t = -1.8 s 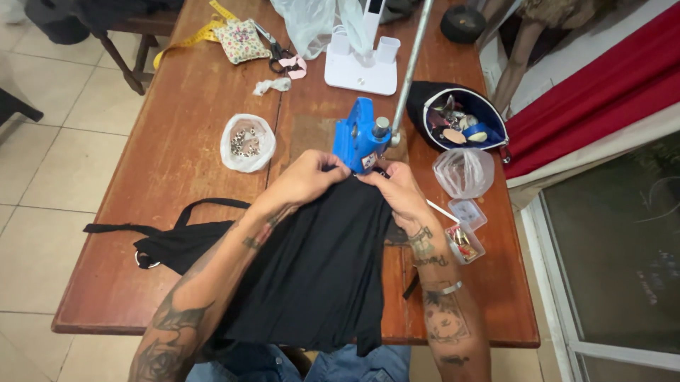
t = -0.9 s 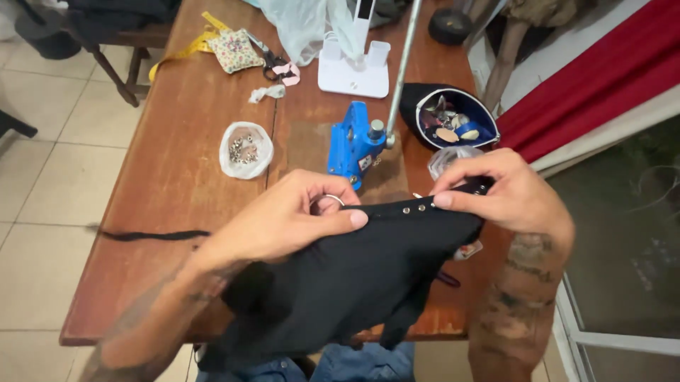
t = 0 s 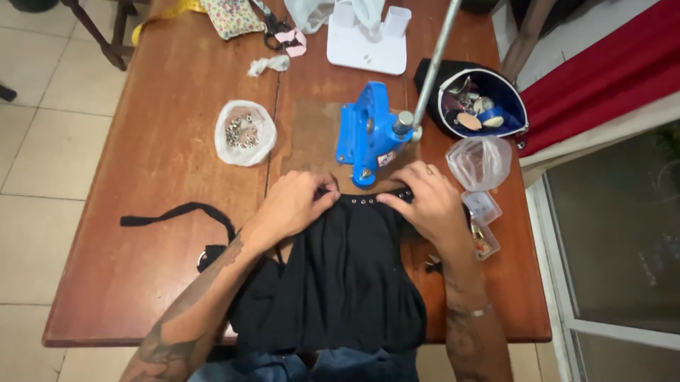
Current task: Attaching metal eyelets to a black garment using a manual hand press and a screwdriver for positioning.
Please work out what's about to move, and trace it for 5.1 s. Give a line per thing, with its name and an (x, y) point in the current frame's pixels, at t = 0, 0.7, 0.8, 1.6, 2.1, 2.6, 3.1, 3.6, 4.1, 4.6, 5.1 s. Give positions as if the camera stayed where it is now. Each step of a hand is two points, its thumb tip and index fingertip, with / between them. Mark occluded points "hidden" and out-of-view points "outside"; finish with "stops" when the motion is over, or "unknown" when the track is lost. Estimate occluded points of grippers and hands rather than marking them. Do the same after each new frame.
black garment with eyelet strap: (342, 276) (314, 286) (313, 288) (326, 278) (339, 276) (344, 283) (349, 277) (349, 269) (348, 263) (345, 265) (343, 269)
left hand: (336, 194)/(333, 192) (342, 200)/(330, 192) (342, 199)/(330, 192) (342, 192)/(332, 192) (342, 192)/(334, 190) (356, 202)/(352, 201) (357, 197)/(349, 196) (358, 174)/(352, 176) (351, 162)/(348, 168) (354, 165)/(346, 169) (367, 178)/(366, 170)
right hand: (378, 194)/(391, 180) (238, 146)/(233, 140) (236, 147)/(233, 142) (344, 195)/(344, 184) (366, 173)/(368, 171) (368, 210)/(364, 187) (386, 188)/(378, 196) (379, 172)/(380, 175) (369, 160)/(367, 157) stops

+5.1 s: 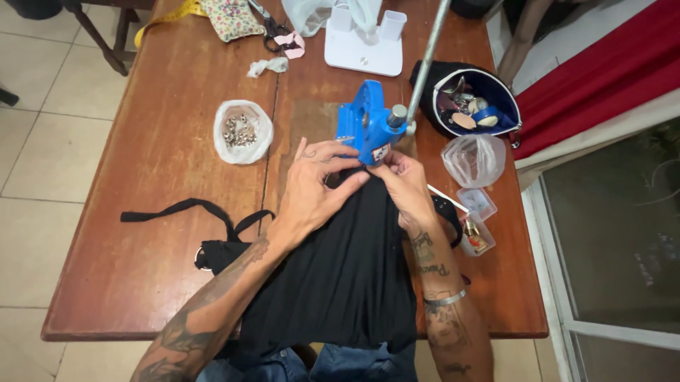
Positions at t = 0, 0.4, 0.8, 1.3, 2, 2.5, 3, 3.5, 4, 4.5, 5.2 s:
right hand: (361, 161)/(365, 159) (407, 142)/(419, 134) (398, 143)/(413, 134) (403, 143)/(414, 140) (399, 147)/(400, 146) (366, 165)/(370, 166) (366, 170)/(361, 168) (371, 172)/(363, 166) (372, 171)/(367, 166) (368, 166)/(374, 165) (359, 166)/(373, 164)

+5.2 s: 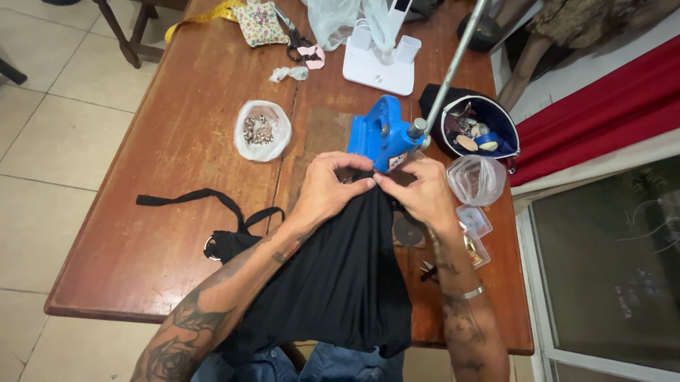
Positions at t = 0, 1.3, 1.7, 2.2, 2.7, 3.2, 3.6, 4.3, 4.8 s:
left hand: (372, 184)/(372, 168) (373, 185)/(372, 171) (373, 185)/(371, 171) (373, 185)/(372, 171) (373, 185)/(372, 170) (367, 179)/(368, 170) (354, 166)/(357, 161) (359, 191)/(366, 195) (365, 189)/(375, 197)
right hand: (371, 176)/(385, 176) (370, 179)/(380, 170) (374, 181)/(384, 175) (371, 182)/(380, 170) (368, 180)/(380, 180) (373, 180)/(383, 182) (392, 180)/(400, 172) (366, 191)/(367, 184) (370, 194)/(374, 190)

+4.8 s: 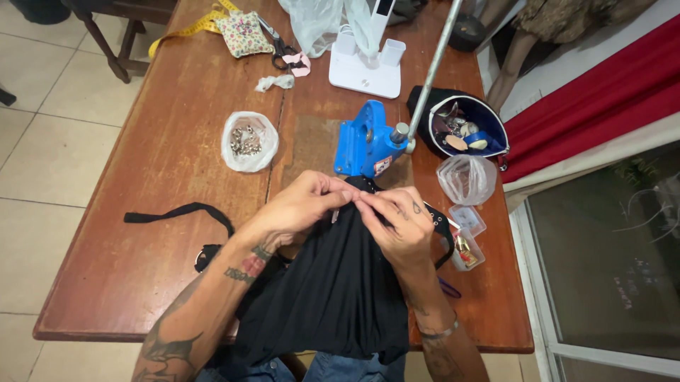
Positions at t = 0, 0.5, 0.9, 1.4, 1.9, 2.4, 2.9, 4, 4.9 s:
left hand: (353, 193)/(364, 201) (355, 192)/(356, 173) (353, 191)/(357, 177) (355, 186)/(363, 180) stops
right hand: (358, 198)/(361, 194) (368, 181)/(377, 180) (363, 182)/(373, 181) (365, 184)/(373, 183) (363, 183)/(370, 182) (364, 182)/(372, 182) (363, 182)/(372, 183) (366, 183)/(365, 179) (364, 181)/(372, 184)

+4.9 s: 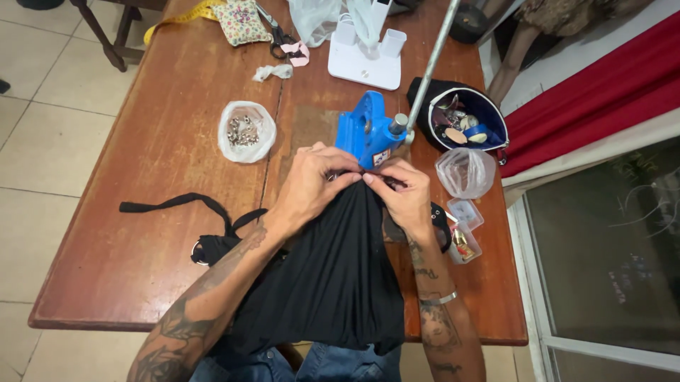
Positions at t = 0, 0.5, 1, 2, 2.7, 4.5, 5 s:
metal lever of the blue hand press: (439, 46) (439, 46) (439, 46) (439, 46) hidden (400, 233) (460, 168)

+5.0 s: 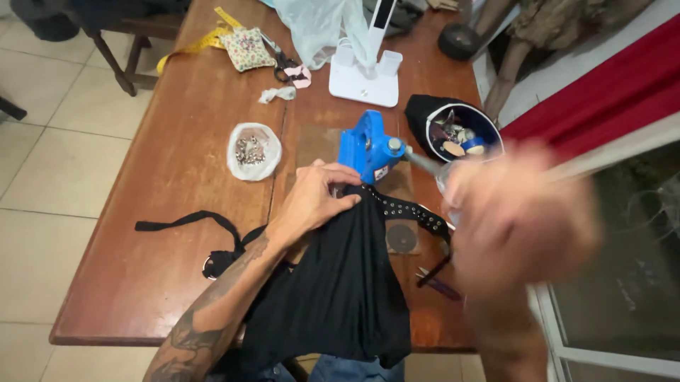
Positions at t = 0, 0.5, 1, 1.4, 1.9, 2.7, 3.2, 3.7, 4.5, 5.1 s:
black garment with eyelet strap: (338, 281) (339, 281) (340, 275) (338, 273) (337, 275) (337, 285) (339, 288) (341, 282) (333, 297) (321, 297)
metal lever of the blue hand press: (446, 175) (436, 105) (430, 68) stops
left hand: (359, 197)/(360, 188) (348, 188)/(345, 170) (347, 195)/(337, 189) (350, 189)/(345, 185) (350, 181)/(345, 178) (349, 178)/(346, 167) (353, 210)/(348, 196) (341, 211)/(338, 204) (340, 218)/(338, 206) (337, 212)/(335, 201)

